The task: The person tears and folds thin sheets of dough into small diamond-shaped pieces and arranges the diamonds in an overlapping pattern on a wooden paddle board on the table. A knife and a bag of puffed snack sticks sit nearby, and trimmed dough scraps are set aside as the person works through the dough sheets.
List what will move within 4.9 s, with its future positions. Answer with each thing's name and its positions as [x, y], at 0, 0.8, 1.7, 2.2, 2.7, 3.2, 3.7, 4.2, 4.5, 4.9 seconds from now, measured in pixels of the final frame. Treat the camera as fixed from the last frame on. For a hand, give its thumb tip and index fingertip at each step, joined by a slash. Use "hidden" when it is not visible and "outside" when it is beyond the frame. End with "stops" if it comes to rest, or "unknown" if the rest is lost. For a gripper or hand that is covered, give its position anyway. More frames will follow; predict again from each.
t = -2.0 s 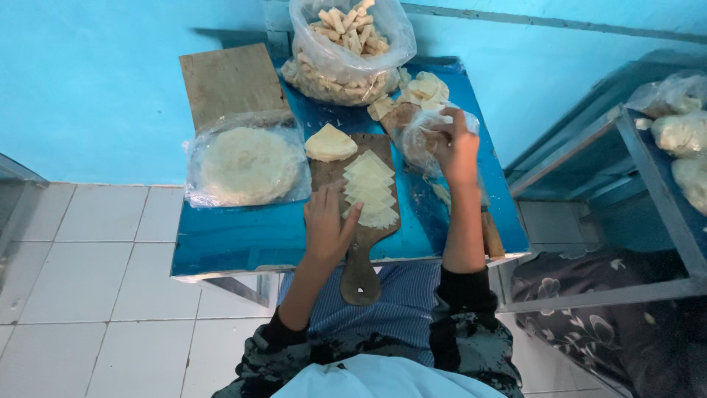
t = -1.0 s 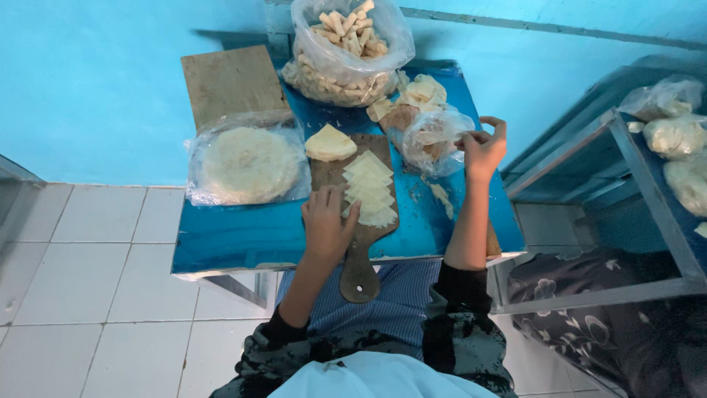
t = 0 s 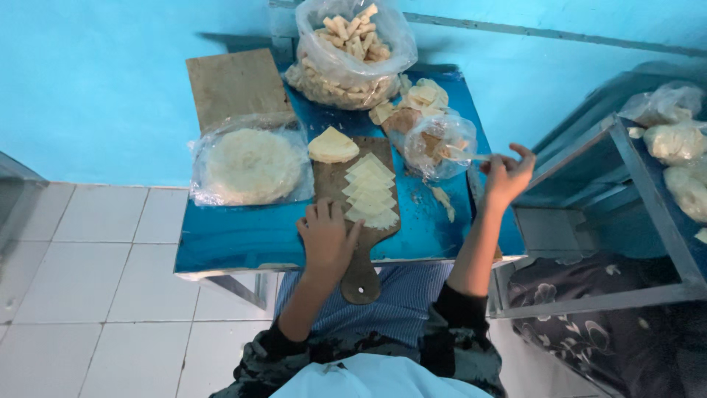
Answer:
small plastic spoon: [466, 157] [391, 208] [450, 149] stops
left hand: [359, 223]/[340, 205] [361, 215]/[352, 207] [367, 214]/[366, 207] [375, 219]/[371, 215] [373, 217]/[376, 203] [375, 216]/[377, 200] [375, 220]/[373, 214] [372, 219]/[371, 215] [367, 225]/[367, 220] [366, 215]/[366, 213]
right hand: [496, 158]/[514, 145] [419, 216]/[434, 204] [426, 189]/[446, 166] [398, 215]/[410, 190] [383, 221]/[396, 188] [386, 219]/[395, 191] [387, 227]/[404, 189] [384, 216]/[401, 182] [383, 220]/[390, 199] [380, 215]/[387, 181]

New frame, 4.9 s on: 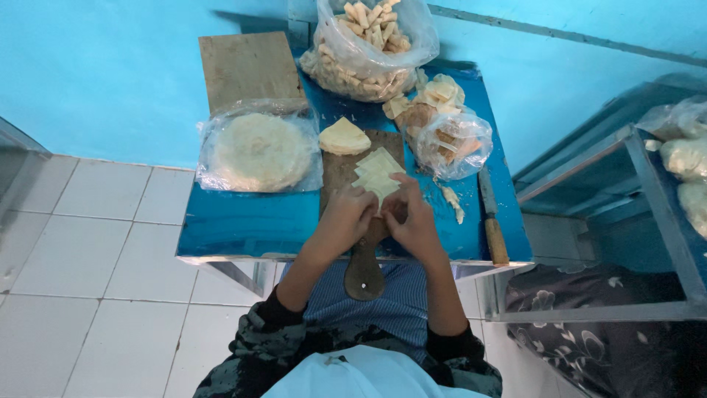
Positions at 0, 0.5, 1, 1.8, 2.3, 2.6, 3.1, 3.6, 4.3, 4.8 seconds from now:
thin triangular dough wrapper: [379, 208] [377, 208] [377, 209] [370, 205] [367, 202] [367, 200] [367, 201] [369, 191] [405, 198] hidden
left hand: [371, 210]/[371, 208] [371, 218]/[368, 214] [370, 216]/[370, 209] [367, 213]/[365, 201] [365, 214]/[363, 201] [364, 211]/[364, 204] [362, 210]/[362, 204] [361, 201]/[360, 181] [378, 205]/[367, 177] [374, 205]/[366, 181]
right hand: [385, 211]/[395, 177] [385, 219]/[387, 198] [392, 214]/[387, 193] [376, 216]/[374, 202] [378, 216]/[374, 195] [376, 216]/[373, 186] [374, 221]/[376, 199] [382, 198]/[388, 169] [403, 201]/[442, 170] [477, 95]/[488, 67]

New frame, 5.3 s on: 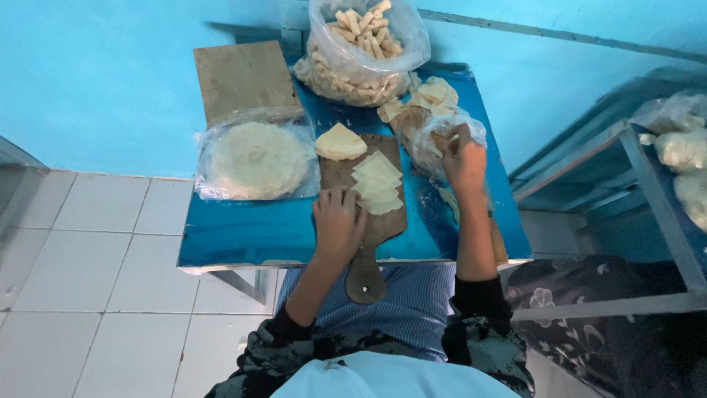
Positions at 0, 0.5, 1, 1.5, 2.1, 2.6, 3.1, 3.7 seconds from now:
small plastic spoon: [449, 139] [453, 136] [454, 150] [457, 166] [402, 192] [405, 192] [408, 192] [481, 158]
left hand: [365, 210]/[357, 196] [362, 201]/[356, 185] [363, 203]/[358, 178] [361, 201]/[360, 179] [364, 208]/[373, 193] [366, 211]/[381, 193] [365, 211]/[381, 196] [367, 200]/[370, 184]
right hand: [447, 147]/[452, 136] [455, 143]/[460, 129] [473, 148]/[487, 135] [480, 171]/[500, 158] [422, 188]/[434, 175] [426, 187]/[438, 175] [427, 187]/[438, 174] [503, 164]/[518, 154]

